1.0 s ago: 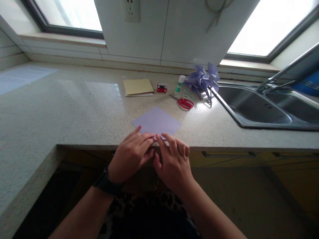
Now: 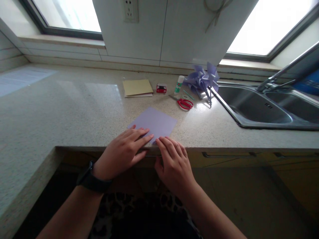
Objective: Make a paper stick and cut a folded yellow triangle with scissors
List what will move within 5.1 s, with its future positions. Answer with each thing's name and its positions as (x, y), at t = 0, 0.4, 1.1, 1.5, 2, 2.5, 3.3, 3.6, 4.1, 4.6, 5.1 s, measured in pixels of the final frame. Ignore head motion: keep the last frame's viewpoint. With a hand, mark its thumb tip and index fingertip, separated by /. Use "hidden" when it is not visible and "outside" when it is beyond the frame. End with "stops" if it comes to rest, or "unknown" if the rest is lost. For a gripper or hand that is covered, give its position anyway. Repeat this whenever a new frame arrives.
right hand: (160, 156)/(156, 141) (161, 159)/(158, 146) (156, 158)/(156, 140) (159, 158)/(156, 144) (157, 158)/(157, 142) (157, 158)/(156, 143) (152, 159)/(155, 137) (153, 159)/(155, 138) (153, 160)/(154, 138) (153, 159)/(153, 136) (156, 158)/(155, 140)

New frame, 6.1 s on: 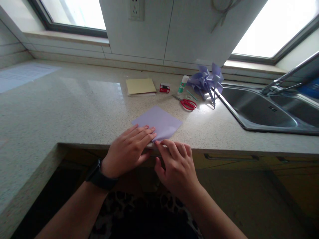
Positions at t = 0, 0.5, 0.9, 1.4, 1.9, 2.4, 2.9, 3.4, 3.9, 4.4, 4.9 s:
right hand: (158, 157)/(156, 143) (160, 155)/(157, 145) (160, 155)/(156, 145) (160, 150)/(157, 148) (161, 150)/(159, 148) (161, 149)/(157, 145) (160, 151)/(157, 139) (158, 152)/(157, 134) (156, 152)/(156, 134) (156, 152)/(156, 131) (158, 152)/(157, 136)

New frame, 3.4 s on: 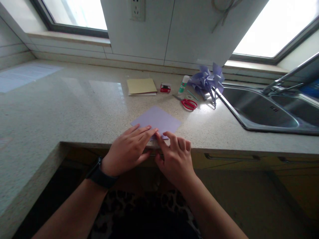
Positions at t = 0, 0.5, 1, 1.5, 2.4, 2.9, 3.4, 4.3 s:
left hand: (150, 151)/(158, 132) (151, 149)/(156, 138) (150, 149)/(156, 139) (150, 148)/(156, 136) (150, 148)/(156, 133) (153, 152)/(159, 136) (153, 151)/(161, 134) (155, 149)/(161, 136)
right hand: (159, 152)/(158, 134) (157, 152)/(156, 133) (156, 152)/(157, 131) (159, 151)/(158, 135) (156, 154)/(157, 131) (158, 156)/(157, 135) (160, 151)/(159, 133) (167, 153)/(165, 134)

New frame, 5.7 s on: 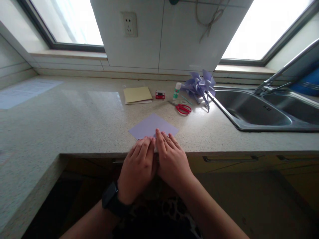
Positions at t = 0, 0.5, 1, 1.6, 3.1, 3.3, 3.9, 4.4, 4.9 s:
left hand: (155, 157)/(156, 142) (158, 155)/(156, 136) (159, 153)/(157, 138) (157, 153)/(157, 133) (159, 155)/(155, 136) stops

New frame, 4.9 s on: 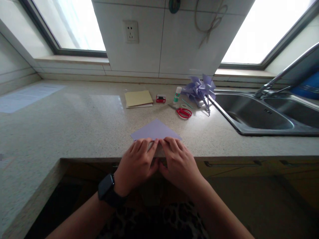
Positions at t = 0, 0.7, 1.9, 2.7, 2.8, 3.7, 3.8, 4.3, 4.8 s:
left hand: (156, 157)/(158, 140) (158, 158)/(159, 138) (162, 159)/(158, 136) (163, 159)/(156, 134) (164, 159)/(156, 135) (153, 161)/(155, 143) (153, 161)/(155, 143) (157, 160)/(155, 138) (156, 159)/(155, 140)
right hand: (162, 159)/(160, 141) (163, 160)/(160, 136) (162, 157)/(159, 135) (163, 159)/(159, 134) (163, 158)/(159, 136) (160, 162)/(157, 143) (160, 162)/(157, 142) (162, 160)/(157, 137) (162, 160)/(157, 139)

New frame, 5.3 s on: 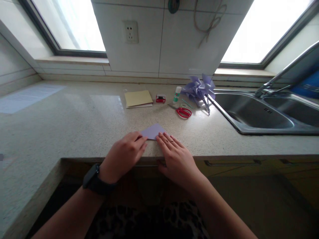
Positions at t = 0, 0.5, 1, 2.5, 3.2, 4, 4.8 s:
lavender paper sheet: (155, 133) (154, 133) (154, 133) (155, 132) (157, 148) (157, 147) (157, 145)
left hand: (146, 147)/(148, 139) (138, 142)/(145, 138) (138, 141)/(144, 139) (146, 144)/(148, 134) (142, 159)/(146, 157) (144, 160)/(148, 148) (150, 165)/(152, 148)
right hand: (161, 161)/(157, 137) (160, 162)/(158, 138) (158, 156)/(158, 139) (157, 157)/(160, 135) (168, 157)/(165, 157) (167, 157)/(166, 147) (166, 163)/(168, 142)

